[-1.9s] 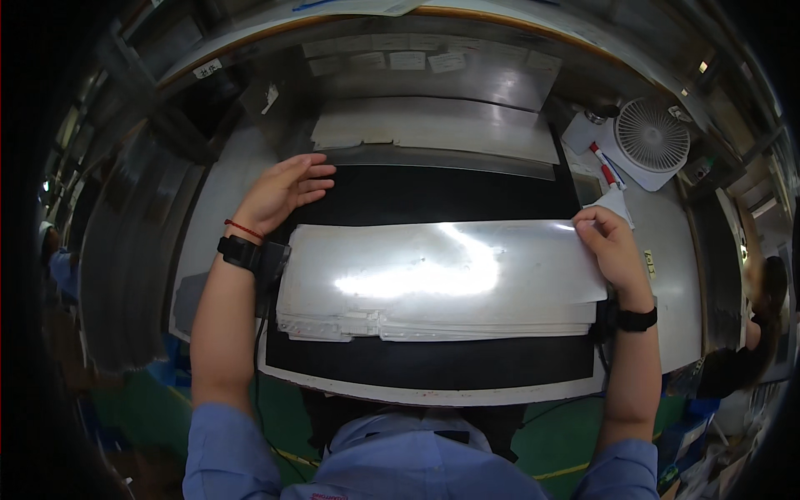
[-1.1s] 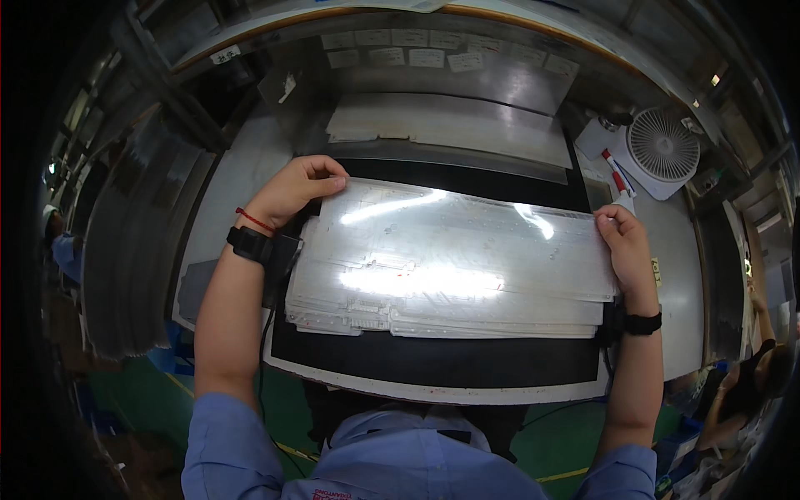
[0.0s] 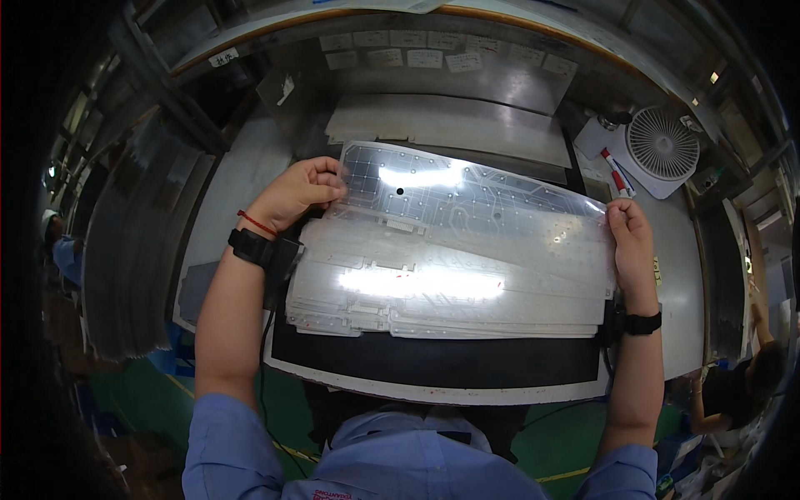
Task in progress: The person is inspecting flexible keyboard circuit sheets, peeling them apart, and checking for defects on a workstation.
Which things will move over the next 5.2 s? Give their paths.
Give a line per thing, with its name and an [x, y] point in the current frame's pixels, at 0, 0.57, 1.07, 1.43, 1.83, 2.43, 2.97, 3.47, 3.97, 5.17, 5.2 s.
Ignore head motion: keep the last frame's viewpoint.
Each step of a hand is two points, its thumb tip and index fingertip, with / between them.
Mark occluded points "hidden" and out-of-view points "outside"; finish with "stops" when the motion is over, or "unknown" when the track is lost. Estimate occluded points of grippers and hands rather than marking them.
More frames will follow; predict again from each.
clear keyboard circuit sheet: [472, 210] [471, 209] [471, 208] [471, 205] [473, 205] [474, 206] [475, 203] [474, 200] [475, 200] [454, 132] [454, 132]
left hand: [342, 192]/[347, 177] [339, 196]/[343, 185] [340, 189]/[345, 179] [341, 188]/[348, 178] [342, 184]/[347, 178] [342, 180]/[348, 179] [333, 163]/[344, 168] [329, 155]/[346, 167] [338, 162]/[348, 168] [337, 166]/[345, 164] [338, 171]/[345, 166]

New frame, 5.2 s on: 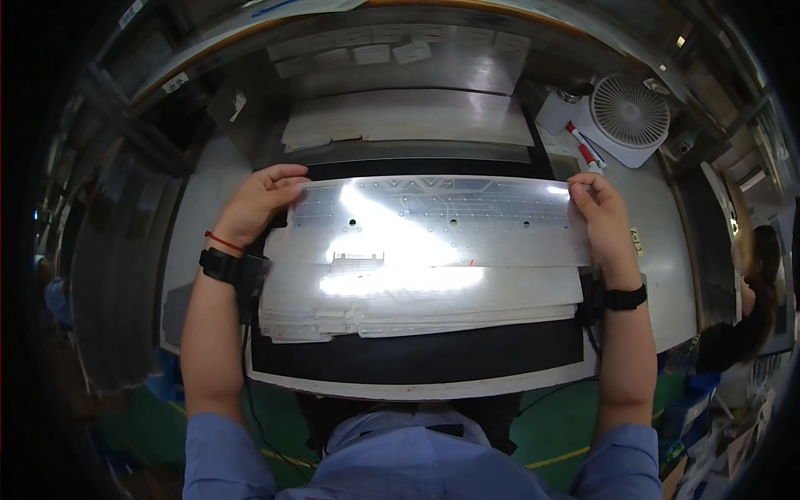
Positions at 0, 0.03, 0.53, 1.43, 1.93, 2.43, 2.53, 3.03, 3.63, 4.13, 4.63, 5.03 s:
clear keyboard circuit sheet: [438, 221] [436, 222] [428, 224] [426, 200] [437, 219] stops
left hand: [292, 174]/[301, 171] [293, 179]/[301, 173] [296, 181]/[302, 174] [298, 185]/[304, 183] [313, 219]/[316, 210] stops
right hand: [572, 185]/[566, 182] [572, 185]/[566, 182] [571, 187]/[565, 185] [577, 195]/[576, 182] [520, 273]/[512, 264] [522, 274]/[513, 266] stops

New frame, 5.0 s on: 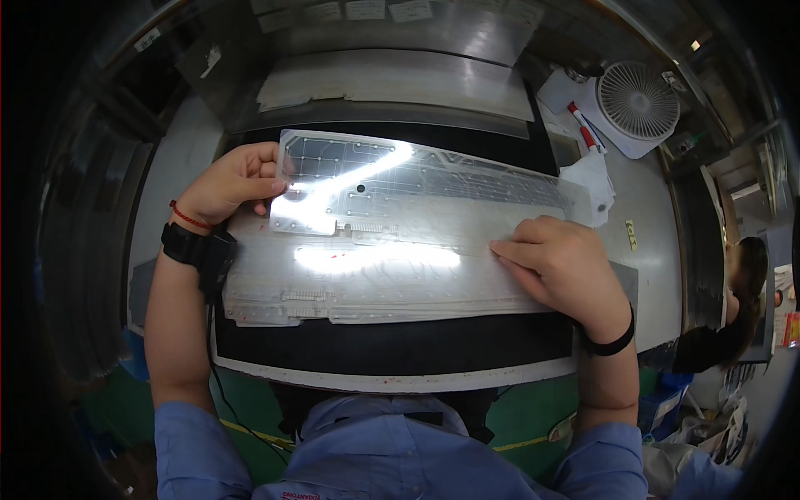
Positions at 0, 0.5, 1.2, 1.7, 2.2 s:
right hand: [515, 263]/[508, 254] [516, 262]/[509, 251] [514, 261]/[505, 254] [506, 264]/[500, 238] [510, 281]/[518, 270]

